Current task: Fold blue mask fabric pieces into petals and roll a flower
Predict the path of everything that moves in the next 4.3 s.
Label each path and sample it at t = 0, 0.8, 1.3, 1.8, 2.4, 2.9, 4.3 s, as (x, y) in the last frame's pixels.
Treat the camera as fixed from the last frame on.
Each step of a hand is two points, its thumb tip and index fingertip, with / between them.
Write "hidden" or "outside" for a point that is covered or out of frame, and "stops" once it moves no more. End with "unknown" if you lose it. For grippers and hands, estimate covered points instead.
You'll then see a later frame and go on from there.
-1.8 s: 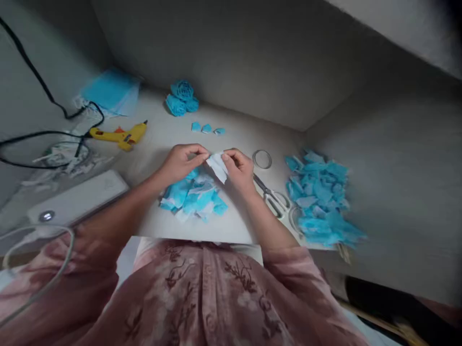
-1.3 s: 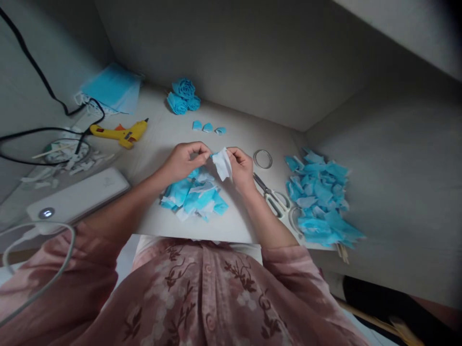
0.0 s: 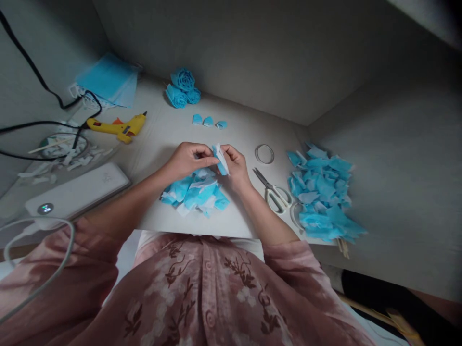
blue and white mask fabric square: (220, 160) (223, 156) (225, 153) (218, 158) (217, 148) (217, 152) (223, 150)
left hand: (220, 160)/(209, 163) (215, 157)/(208, 164) (208, 142)/(211, 148) (213, 149)/(208, 154) (200, 130)/(200, 137) (215, 151)/(209, 150) (214, 148)/(210, 127)
right hand: (218, 147)/(216, 156) (226, 144)/(224, 151) (233, 141)/(229, 145) (226, 147)/(222, 150) (228, 141)/(224, 143) (226, 144)/(221, 147) (234, 142)/(228, 145)

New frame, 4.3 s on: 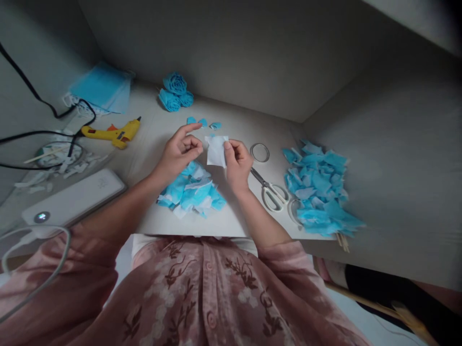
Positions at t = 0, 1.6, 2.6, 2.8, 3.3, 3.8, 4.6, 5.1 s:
blue and white mask fabric square: (217, 151) (211, 156) (212, 154) (215, 152) (211, 144) (207, 149) (211, 154) (212, 159)
left hand: (207, 149)/(202, 129) (210, 160)/(205, 160) (211, 158)/(202, 161) (202, 146)/(200, 155) (209, 148)/(207, 156) (205, 149)/(205, 153) (212, 153)/(207, 155) (207, 156)/(205, 160)
right hand: (226, 142)/(222, 145) (219, 144)/(216, 150) (222, 144)/(218, 148) (226, 141)/(222, 145) (206, 156)/(204, 149) (224, 145)/(216, 144) (209, 154)/(211, 137) (210, 152)/(213, 137)

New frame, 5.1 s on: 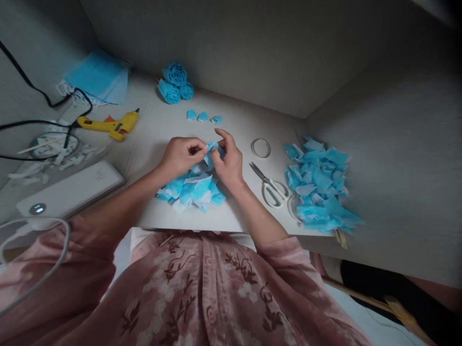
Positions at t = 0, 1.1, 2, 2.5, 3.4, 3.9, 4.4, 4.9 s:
right hand: (210, 146)/(213, 130) (210, 145)/(212, 150) (215, 144)/(217, 150) (209, 148)/(210, 153) (215, 142)/(215, 141) (217, 138)/(217, 146) (221, 134)/(220, 145) (226, 130)/(218, 124)

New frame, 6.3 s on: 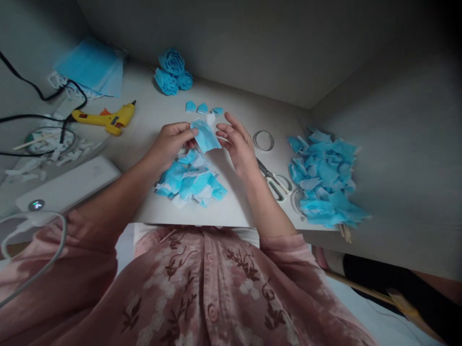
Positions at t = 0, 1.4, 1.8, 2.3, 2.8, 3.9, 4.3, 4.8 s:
blue and white mask fabric square: (206, 136) (211, 144) (210, 147) (207, 147) (205, 145) (212, 139) (209, 139) (205, 140)
right hand: (224, 124)/(223, 112) (210, 136)/(209, 124) (216, 129)/(208, 131) (214, 131)/(215, 139) (214, 132)/(215, 142) (213, 135)/(214, 134) (205, 139)/(205, 136) (207, 139)/(202, 139)

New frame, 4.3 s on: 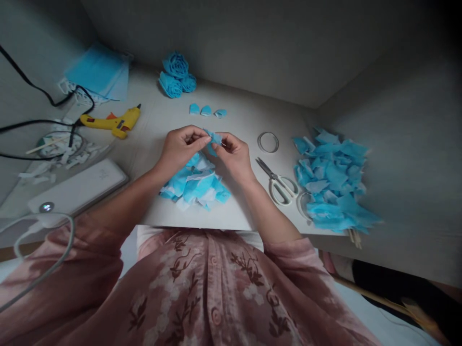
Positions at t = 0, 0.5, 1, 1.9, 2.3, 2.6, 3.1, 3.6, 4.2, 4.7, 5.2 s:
blue and white mask fabric square: (213, 141) (209, 143) (215, 145) (227, 134) (227, 133) (225, 134) (224, 140) (214, 144) stops
left hand: (209, 139)/(207, 141) (207, 141)/(206, 142) (206, 142)/(203, 142) (193, 129)/(193, 131) (201, 126)/(200, 132) (200, 120)/(200, 133) (196, 131)/(196, 135) (208, 138)/(203, 138) (207, 136)/(210, 139) (211, 139)/(212, 142) (202, 132)/(209, 133)
right hand: (209, 142)/(209, 139) (210, 142)/(206, 142) (219, 137)/(216, 142) (241, 121)/(235, 129) (241, 121)/(234, 128) (240, 121)/(233, 128) (239, 120)/(226, 135) (220, 136)/(215, 133) (215, 137)/(210, 136) (213, 137)/(213, 139) (230, 128)/(226, 139)

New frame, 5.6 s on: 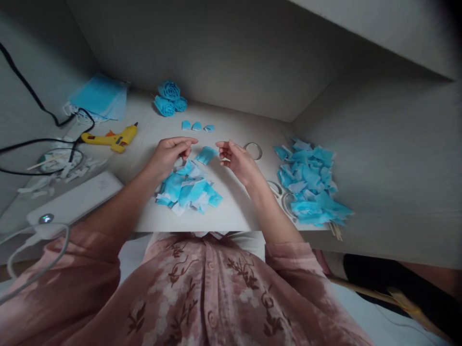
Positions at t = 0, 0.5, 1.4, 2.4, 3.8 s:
left hand: (193, 144)/(198, 144) (205, 148)/(204, 155) (199, 157)/(203, 156) (203, 153)/(209, 156) (207, 158)/(206, 156)
right hand: (227, 138)/(217, 145) (233, 136)/(217, 152) (220, 150)/(203, 154) (211, 157)/(209, 151) (210, 157)/(210, 161)

